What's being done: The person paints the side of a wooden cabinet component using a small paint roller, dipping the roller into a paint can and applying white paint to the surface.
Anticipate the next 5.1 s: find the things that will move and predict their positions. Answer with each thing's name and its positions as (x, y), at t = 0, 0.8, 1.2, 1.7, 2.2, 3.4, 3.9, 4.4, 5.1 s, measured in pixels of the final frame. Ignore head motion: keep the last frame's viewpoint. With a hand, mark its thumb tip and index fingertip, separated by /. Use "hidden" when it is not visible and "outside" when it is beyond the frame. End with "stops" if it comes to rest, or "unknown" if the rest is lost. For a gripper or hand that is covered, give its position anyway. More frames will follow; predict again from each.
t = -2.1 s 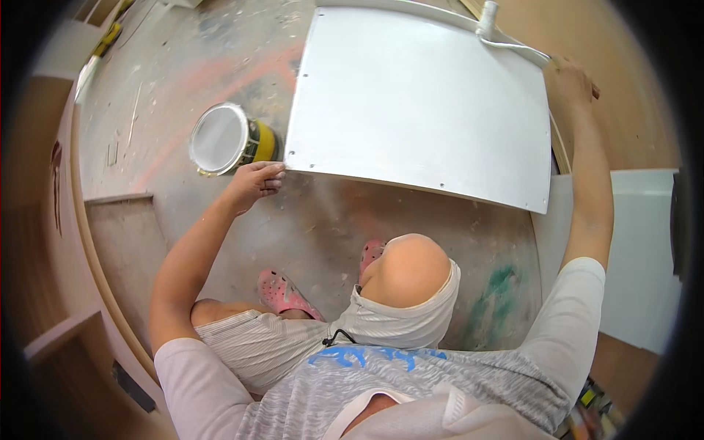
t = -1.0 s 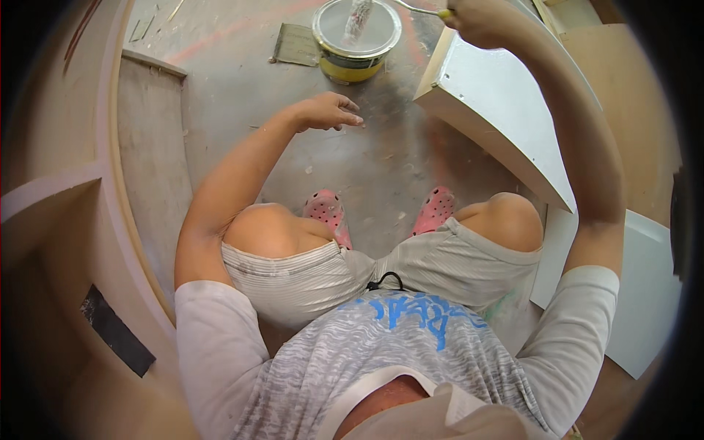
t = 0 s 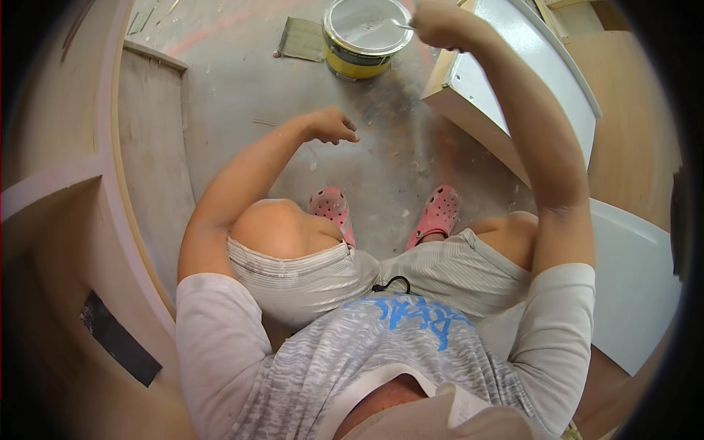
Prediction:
small paint roller with red and yellow handle: (400, 25) (411, 33) (501, 120) (467, 160) (479, 158) (438, 140) (427, 140) (494, 200) (487, 172)
white-painted wooden cabinet drawer: (526, 82) (526, 82) (526, 82) (501, 137) (508, 127) (508, 131) (515, 142) (503, 149) (510, 121)
left hand: (358, 139)/(352, 129) (368, 151)/(362, 141) (357, 175)/(357, 170) (414, 48)/(413, 54) (410, 47)/(410, 52) (402, 58)/(400, 58) (418, 64)/(420, 68) (419, 53)/(418, 60) (408, 45)/(408, 64)
right hand: (425, 17)/(417, 19) (426, 44)/(422, 43) (514, 163)/(514, 155) (476, 187)/(479, 184) (489, 191)/(490, 187) (448, 165)/(451, 160) (439, 164)/(442, 161) (488, 222)/(487, 224) (485, 212)/(490, 201)

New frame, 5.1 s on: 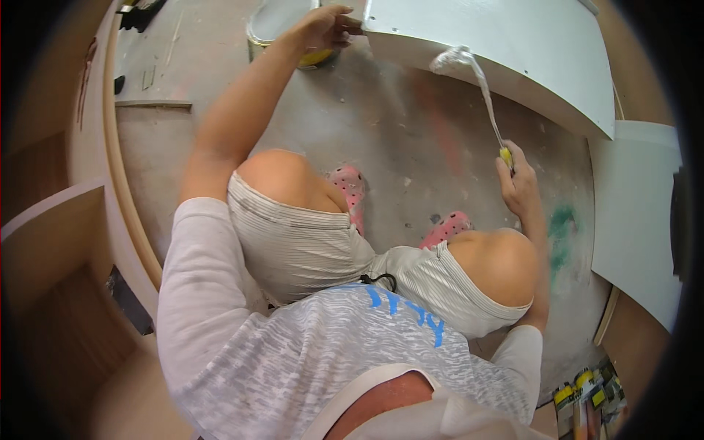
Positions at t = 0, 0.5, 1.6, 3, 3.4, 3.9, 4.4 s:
small paint roller with red and yellow handle: (489, 110) (466, 91) (446, 84) (482, 122) (558, 164) (565, 158) (561, 150)
white-painted wooden cabinet drawer: (500, 44) (476, 17) (495, 39) (511, 61) (533, 62) (565, 68) (575, 69)
left hand: (348, 10)/(363, 27) outside/(368, 19) outside/(377, 23) (362, 11)/(369, 32) (353, 9)/(364, 34) (355, 12)/(372, 41) (353, 13)/(377, 43)
right hand: (501, 160)/(506, 145) (483, 140)/(485, 122) (446, 86)/(437, 104) (487, 156)/(492, 151) (551, 181)/(549, 182) (553, 167)/(551, 174) (545, 159)/(548, 165)

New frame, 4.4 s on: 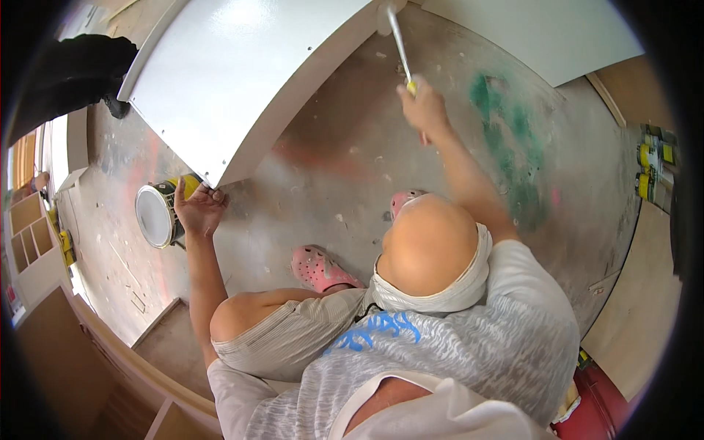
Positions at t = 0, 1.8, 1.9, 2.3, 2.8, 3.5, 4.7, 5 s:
small paint roller with red and yellow handle: (404, 60) (442, 15) (439, 7) (364, 87) (381, 84) (367, 101) (378, 79) (390, 128)
white-painted wooden cabinet drawer: (248, 71) (250, 77) (250, 72) (246, 66) (259, 47) (249, 73) (242, 82) (242, 87)
left hand: (180, 179)/(211, 179) (200, 177)/(227, 168) (204, 173)/(228, 163) (223, 171)/(230, 166) (245, 171)/(250, 164) (233, 175)/(237, 167) (243, 179)/(248, 171) (243, 173)/(247, 166)
right hand: (401, 86)/(411, 84) (432, 38)/(433, 24) (430, 32)/(431, 20) (372, 115)/(381, 86) (386, 111)/(388, 83) (376, 134)/(381, 104) (388, 112)/(386, 85) (441, 152)/(417, 125)

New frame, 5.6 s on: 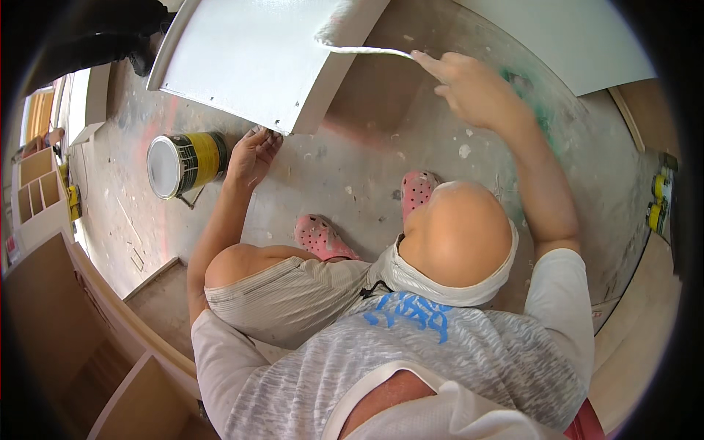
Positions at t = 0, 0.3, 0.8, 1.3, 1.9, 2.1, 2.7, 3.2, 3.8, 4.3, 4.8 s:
small paint roller with red and yellow handle: (380, 51) (437, 47) (445, 77) (505, 43) (502, 27) (488, 25) (492, 36) (486, 34) (483, 43) (474, 40) outside
white-painted wooden cabinet drawer: (262, 53) (268, 51) (281, 46) (273, 47) (273, 47) (273, 47) (281, 26) (280, 25) (291, 29) (299, 23) (307, 14)
left hand: (263, 126)/(268, 125) (268, 125)/(272, 125) (308, 117)/(310, 117) (231, 128)/(232, 126) (187, 112)/(186, 111) (191, 111)/(191, 111) (185, 106)/(175, 109) (188, 110)/(165, 117) (218, 127)/(189, 133) (263, 138)/(228, 135) (287, 151)/(250, 129)
right hand: (453, 82)/(426, 52) (454, 80)/(448, 54) (450, 126)/(453, 99) (493, 102)/(502, 78) (488, 94)/(500, 70) (481, 91)/(492, 66) (486, 99)/(493, 76) (485, 102)/(492, 76) (485, 108)/(492, 77) (487, 104)/(485, 70) (417, 40)/(404, 1)

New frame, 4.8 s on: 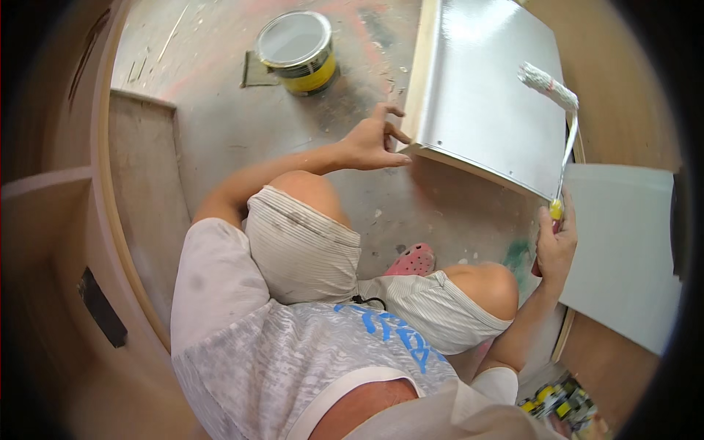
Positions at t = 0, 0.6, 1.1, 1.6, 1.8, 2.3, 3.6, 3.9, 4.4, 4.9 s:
small paint roller with red and yellow handle: (569, 148) (315, 28) (307, 34) (316, 25) (315, 32) (315, 22) (342, 50) (360, 50) (328, 54) (530, 169)
white-painted wooden cabinet drawer: (489, 93) (498, 80) stops
left hand: (405, 157)/(396, 111) (253, 129)/(253, 117) (322, 262)/(329, 239) (375, 196)/(381, 185) (377, 197)/(384, 189) (384, 197)/(393, 186) unknown
right hand: (546, 210)/(561, 186) (355, 33)/(342, 30) (337, 36)/(339, 38) (345, 26)/(336, 27) (340, 29)/(336, 31) (346, 27)/(337, 26) (351, 90)/(357, 83) (376, 93)/(386, 88) (371, 93)/(383, 73) (547, 222)/(553, 213)

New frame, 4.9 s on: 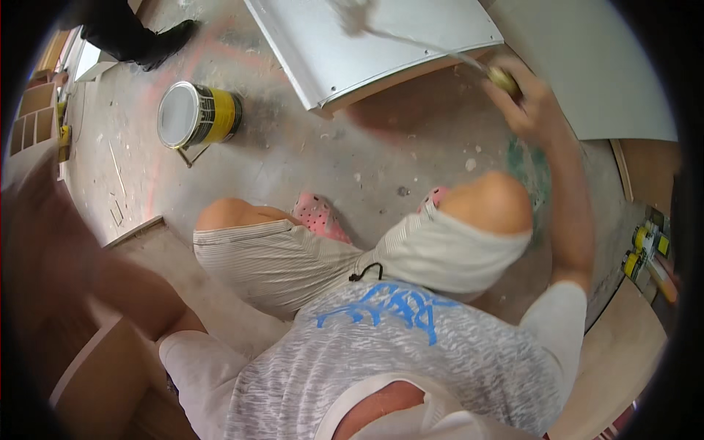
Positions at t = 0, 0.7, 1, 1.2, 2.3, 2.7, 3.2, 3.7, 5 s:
small paint roller with red and yellow handle: (429, 47) (430, 116) (386, 120) (401, 117) (433, 135) (415, 135) (419, 132) (447, 126) (397, 127)
white-painted wooden cabinet drawer: (368, 38) (368, 38) (388, 58) (383, 59) (378, 82) (372, 88) (374, 84) (371, 70) (373, 44)
left hand: (51, 169)/(45, 142) (302, 150)/(299, 130) (282, 114)/(274, 99) (282, 111)/(271, 99) (339, 109)/(311, 97) (337, 113)/(309, 102) (344, 110)/(314, 97) (336, 107)/(310, 95) (323, 102)/(329, 98)
right hand: (493, 85)/(496, 70) (458, 125)/(459, 118) (417, 131)/(419, 123) (433, 130)/(437, 124) (444, 173)/(440, 159) (426, 166)/(425, 161) (429, 161)/(430, 164) (463, 161)/(456, 154) (395, 160)/(386, 167)

